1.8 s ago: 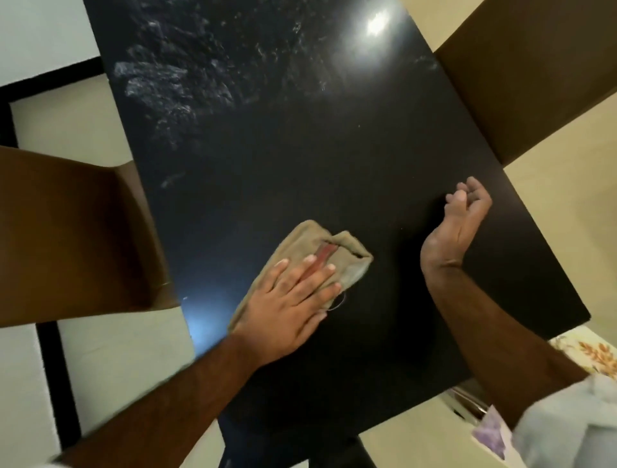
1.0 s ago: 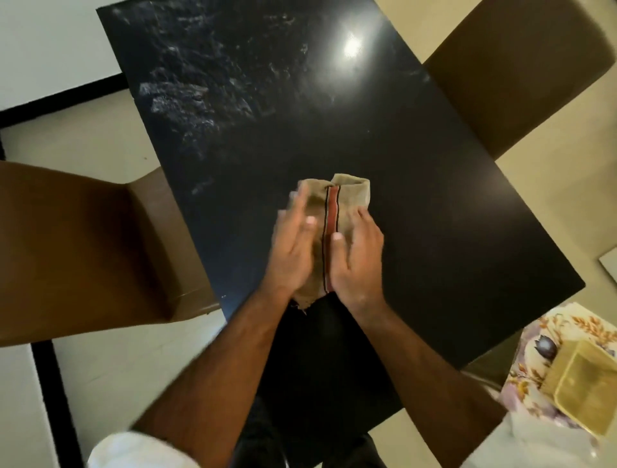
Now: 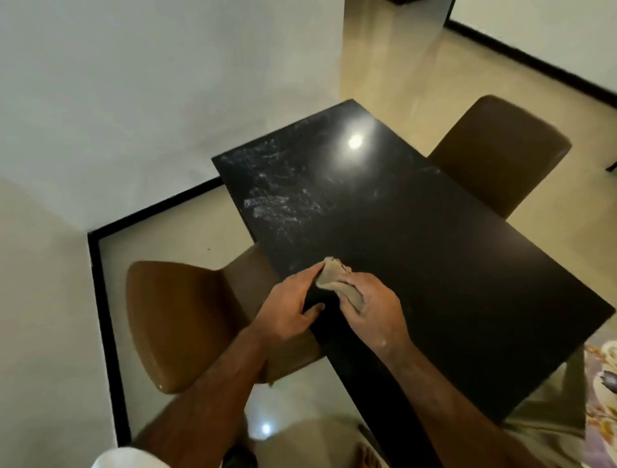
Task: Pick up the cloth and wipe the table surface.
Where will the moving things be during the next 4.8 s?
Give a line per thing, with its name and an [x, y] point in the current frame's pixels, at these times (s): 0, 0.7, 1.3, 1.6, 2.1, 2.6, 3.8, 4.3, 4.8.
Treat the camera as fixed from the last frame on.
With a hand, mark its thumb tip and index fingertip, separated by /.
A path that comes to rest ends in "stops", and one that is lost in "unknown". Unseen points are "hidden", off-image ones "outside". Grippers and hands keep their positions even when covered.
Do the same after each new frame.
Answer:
beige cloth with red stripe: [339, 283] [198, 224] [187, 153] [193, 140] [281, 187] [305, 209] [307, 241] [272, 192] [249, 157]
left hand: [324, 306]/[322, 261] [158, 226]/[162, 192] [153, 157]/[161, 131] [166, 133]/[180, 113] [248, 150]/[268, 136] [292, 168]/[311, 160] [293, 165]/[311, 159] [288, 152]/[303, 154] [282, 142]/[297, 144]
right hand: [339, 296]/[340, 277] [192, 228]/[207, 212] [182, 155]/[198, 142] [187, 142]/[203, 137] [275, 187]/[285, 194] [293, 204]/[314, 209] [300, 229]/[317, 242] [257, 186]/[277, 193] [237, 150]/[255, 155]

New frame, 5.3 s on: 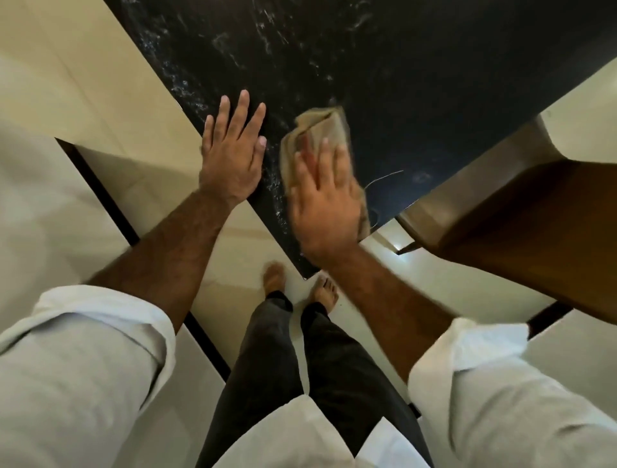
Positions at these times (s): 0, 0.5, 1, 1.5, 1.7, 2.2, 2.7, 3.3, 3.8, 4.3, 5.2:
beige cloth with red stripe: [320, 164] [335, 209] [400, 149] [335, 160] [330, 180] [326, 190] [219, 110] [185, 54] [163, 26] [170, 42] [283, 44]
left hand: [262, 135]/[260, 102] [338, 217]/[313, 172] [437, 167]/[429, 120] [367, 162]/[354, 126] [358, 188]/[346, 149] [357, 200]/[343, 159] [241, 99]/[208, 77] [211, 39]/[180, 19] [190, 17]/outside [196, 43]/[177, 6] [312, 47]/[304, 3]
right hand: [293, 190]/[306, 150] [406, 177]/[413, 149] [484, 151]/[470, 131] [440, 129]/[457, 108] [412, 131]/[439, 105] [382, 119]/[404, 92] [383, 118]/[406, 92] [350, 101]/[368, 66] [338, 82]/[361, 51] [341, 79]/[360, 50] [390, 70]/[412, 60]

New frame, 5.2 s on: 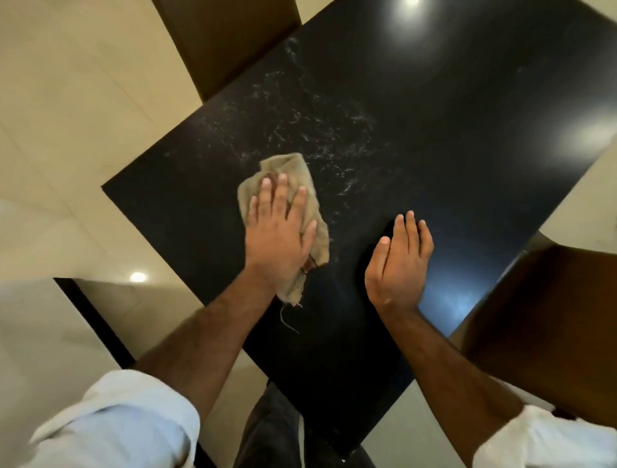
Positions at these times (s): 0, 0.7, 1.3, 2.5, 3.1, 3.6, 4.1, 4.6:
beige cloth with red stripe: [284, 222] [359, 175] [367, 149] [255, 132] [231, 164] [246, 170] [208, 137] [154, 186]
left hand: [312, 222]/[299, 186] [387, 179]/[390, 148] [389, 151]/[393, 124] [278, 127]/[271, 99] [255, 164]/[250, 132] [274, 170]/[265, 135] [225, 120]/[210, 95] [169, 163]/[150, 143]
right hand: [390, 237]/[405, 219] [392, 223]/[409, 195] [404, 212]/[433, 189] [404, 211]/[433, 188] [313, 143]/[326, 117] [305, 131]/[312, 107] [307, 129]/[312, 107] [321, 141]/[315, 125]

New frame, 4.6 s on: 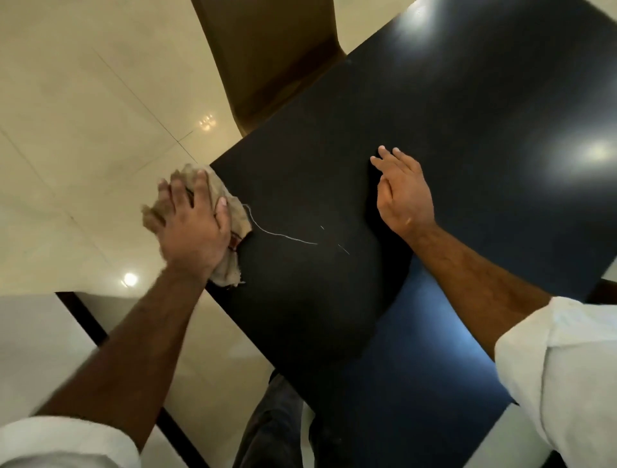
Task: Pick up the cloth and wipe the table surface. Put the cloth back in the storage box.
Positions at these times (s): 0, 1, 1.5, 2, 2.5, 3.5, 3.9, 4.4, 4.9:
beige cloth with red stripe: [204, 222] outside outside hidden hidden outside outside outside outside
left hand: [224, 198]/[200, 174] outside/[449, 466] outside outside outside outside outside outside outside
right hand: [386, 179]/[377, 159] [464, 414]/[456, 364] outside outside unknown

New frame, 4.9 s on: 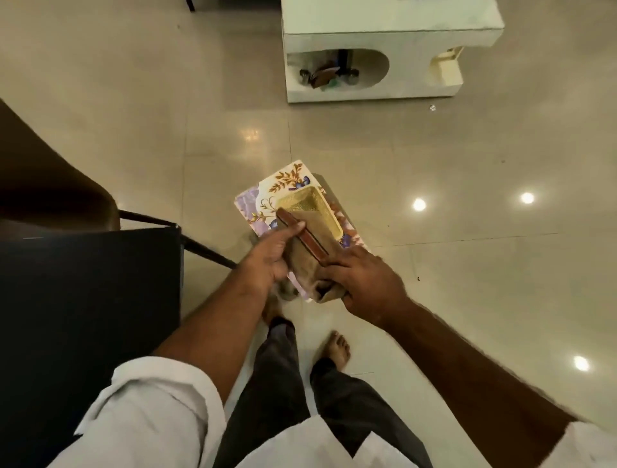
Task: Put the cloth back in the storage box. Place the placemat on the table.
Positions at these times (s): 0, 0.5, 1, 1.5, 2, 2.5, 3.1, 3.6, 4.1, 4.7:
beige cloth with red stripe: [310, 253] [308, 210] [312, 210] [299, 217] stops
yellow plastic basket: [310, 212] [310, 212] [310, 212] [307, 211] [297, 214] [287, 216] [299, 212] [299, 217] [301, 225] [301, 225]
floral placemat: [297, 227] [297, 227] [297, 227] [297, 227] [297, 227] [304, 207] [371, 123] [301, 99] [201, 64] outside
floral placemat: hidden hidden hidden hidden hidden hidden hidden hidden [11, 58] outside
left hand: [308, 229]/[308, 229] [302, 200]/[307, 198] [306, 194]/[299, 201] [290, 202]/[269, 207] [276, 220]/[275, 225] [268, 220]/[266, 224] [280, 213]/[277, 221] [257, 138]/[265, 142] [140, 154]/[154, 158] outside
right hand: [342, 297]/[324, 278] [327, 237]/[322, 231] [322, 239]/[311, 234] [331, 215]/[328, 206] [342, 226]/[360, 221] [357, 234]/[356, 230] [414, 149]/[417, 150] [368, 160]/[365, 150] [308, 71]/[312, 75] [61, 228]/[64, 212]

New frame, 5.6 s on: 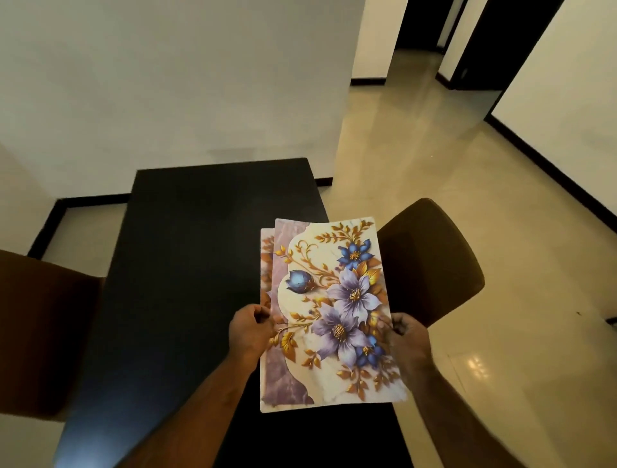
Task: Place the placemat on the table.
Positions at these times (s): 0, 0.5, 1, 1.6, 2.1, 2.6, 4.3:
floral placemat: [330, 309] [310, 280] [303, 283] [302, 274] [303, 272] [279, 267] [161, 297]
floral placemat: [267, 280] [246, 272] [241, 272] [243, 269] [245, 264] [334, 272] [334, 272]
left hand: [275, 318]/[272, 314] [259, 296]/[264, 295] [254, 293]/[257, 297] [254, 285]/[256, 287] [256, 281]/[258, 283] [224, 288]/[229, 288] [96, 312]/[94, 314]
right hand: [377, 328]/[379, 326] [350, 286]/[353, 287] [346, 287]/[351, 288] [345, 280]/[350, 280] [344, 282]/[349, 281] [324, 280]/[328, 278] [205, 300]/[212, 305]

